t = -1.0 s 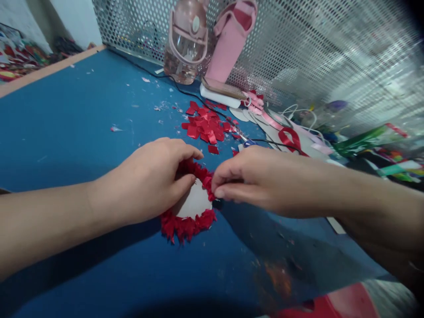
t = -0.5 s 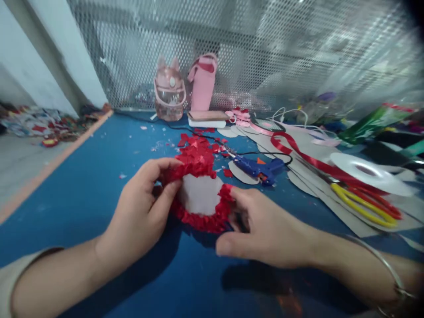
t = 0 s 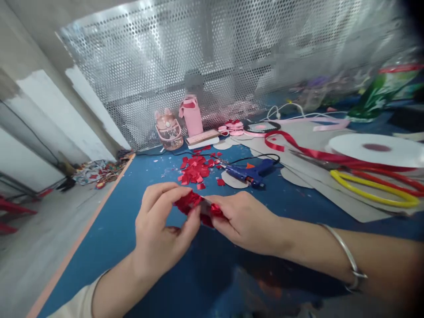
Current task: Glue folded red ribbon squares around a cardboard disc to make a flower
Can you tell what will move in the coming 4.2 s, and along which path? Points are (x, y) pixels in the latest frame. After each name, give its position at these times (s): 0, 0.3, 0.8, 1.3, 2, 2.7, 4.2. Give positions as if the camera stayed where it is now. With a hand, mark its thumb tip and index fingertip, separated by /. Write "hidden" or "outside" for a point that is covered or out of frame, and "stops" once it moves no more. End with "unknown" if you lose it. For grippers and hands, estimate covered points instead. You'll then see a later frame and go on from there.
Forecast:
cardboard disc with red ribbon petals: (201, 208) (200, 210) (193, 196) (196, 198) (177, 211) hidden (163, 205)
left hand: (190, 202)/(191, 191) (191, 203)/(197, 202) (177, 213)/(179, 189) (179, 197)/(184, 202) (171, 205)/(173, 185) unknown
right hand: (210, 213)/(203, 215) (211, 215)/(200, 211) (214, 204)/(208, 202) (217, 204)/(209, 205) (203, 200)/(208, 203) (184, 185)/(184, 177) (258, 171)/(242, 172)

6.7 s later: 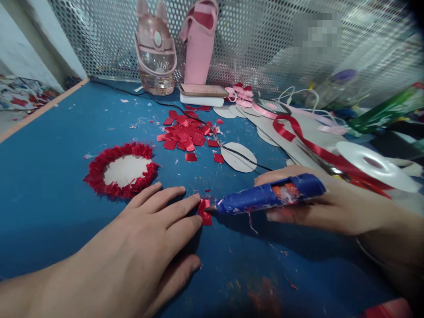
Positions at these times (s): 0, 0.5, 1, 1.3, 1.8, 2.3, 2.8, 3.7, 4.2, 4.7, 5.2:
blue hot glue gun: (276, 193) (278, 197) (271, 173) (268, 165) (272, 169) stops
red ribbon square: (205, 212) (205, 212) (205, 212) (205, 213) (203, 212) (203, 213) (204, 243) (193, 233) (198, 237) (195, 217) (192, 210)
left hand: (196, 244)/(207, 225) (196, 246)/(208, 225) (195, 246)/(205, 227) (189, 242)/(205, 230) (161, 200)/(178, 199) (163, 203)/(177, 210) (191, 197)/(193, 210) (196, 207)/(175, 235) (202, 220)/(190, 243) (197, 223)/(185, 173) (192, 202)/(182, 173)

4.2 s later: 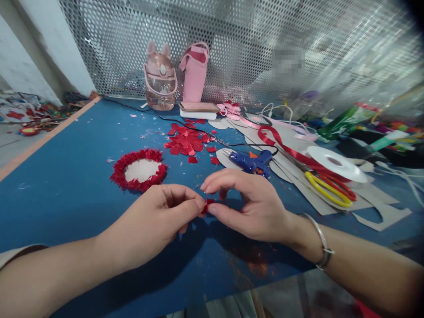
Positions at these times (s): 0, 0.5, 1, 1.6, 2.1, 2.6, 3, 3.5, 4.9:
red ribbon square: (207, 207) (204, 194) (201, 191) (203, 186) (198, 184) (209, 177) (202, 188) (199, 190) (206, 197)
left hand: (209, 196)/(200, 216) (205, 199)/(194, 169) (201, 185)/(191, 169) (185, 194)/(190, 198) (204, 189)/(198, 201) (193, 229)/(204, 244) (208, 195)/(203, 201) (204, 190)/(200, 200) (205, 201)/(208, 200)
right hand: (209, 203)/(209, 198) (208, 193)/(210, 181) (217, 172)/(211, 153) (208, 185)/(208, 162) (204, 185)/(207, 169) (212, 176)/(217, 162) (207, 188)/(210, 173) (206, 193)/(205, 175) (206, 194)/(208, 198)

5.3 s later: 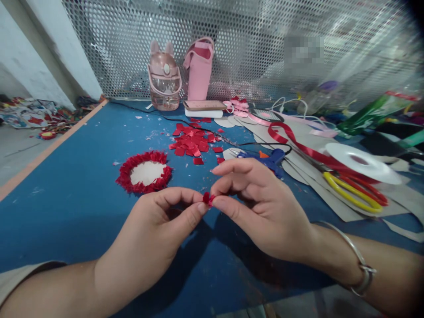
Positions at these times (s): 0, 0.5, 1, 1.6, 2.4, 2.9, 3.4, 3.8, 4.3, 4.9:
red ribbon square: (208, 199) (209, 201) (217, 210) (216, 217) (207, 195) (206, 194) (208, 196) (207, 204) (211, 212) (211, 201)
left hand: (210, 203)/(208, 214) (216, 203)/(211, 219) (223, 216)/(213, 229) (209, 219)/(211, 230) (208, 202)/(203, 210) (209, 197)/(202, 207) (208, 200)/(203, 213) (213, 206)/(211, 218) (214, 216)/(209, 230) (207, 209)/(209, 207)
right hand: (215, 198)/(211, 176) (227, 183)/(219, 176) (228, 196)/(207, 190) (222, 212)/(227, 222) (229, 162)/(242, 177) (214, 214)/(219, 206) (212, 197)/(214, 204) (216, 204)/(211, 205) (215, 216)/(206, 217) (215, 202)/(217, 210)

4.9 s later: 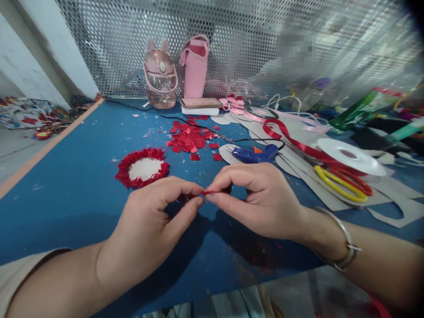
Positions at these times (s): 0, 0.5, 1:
red ribbon square: (206, 193) (199, 185) (205, 196)
left hand: (203, 200)/(204, 199) (198, 191)/(196, 198) (209, 200)/(205, 206)
right hand: (210, 193)/(211, 200) (235, 140)/(233, 138) (219, 192)/(199, 192)

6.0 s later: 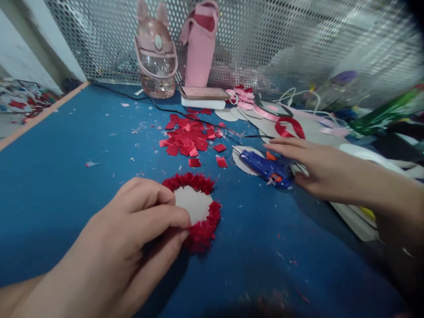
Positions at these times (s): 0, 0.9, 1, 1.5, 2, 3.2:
cardboard disc with red ribbon petals: (190, 208) (183, 214) (183, 212) (188, 209) (187, 209) (174, 233)
blue hot glue gun: (267, 168) (263, 158) stops
red ribbon square: hidden hidden (214, 188) (210, 195) (207, 195) hidden
left hand: (177, 222)/(192, 223) (182, 224)/(197, 205) (175, 210)/(179, 168) (174, 208)/(176, 167) (172, 208)/(175, 168) (164, 212)/(171, 161)
right hand: (296, 162)/(264, 148) (212, 205)/(207, 211) (218, 189)/(213, 194) (213, 191)/(213, 198) (210, 192)/(209, 197) (187, 243)/(184, 238)

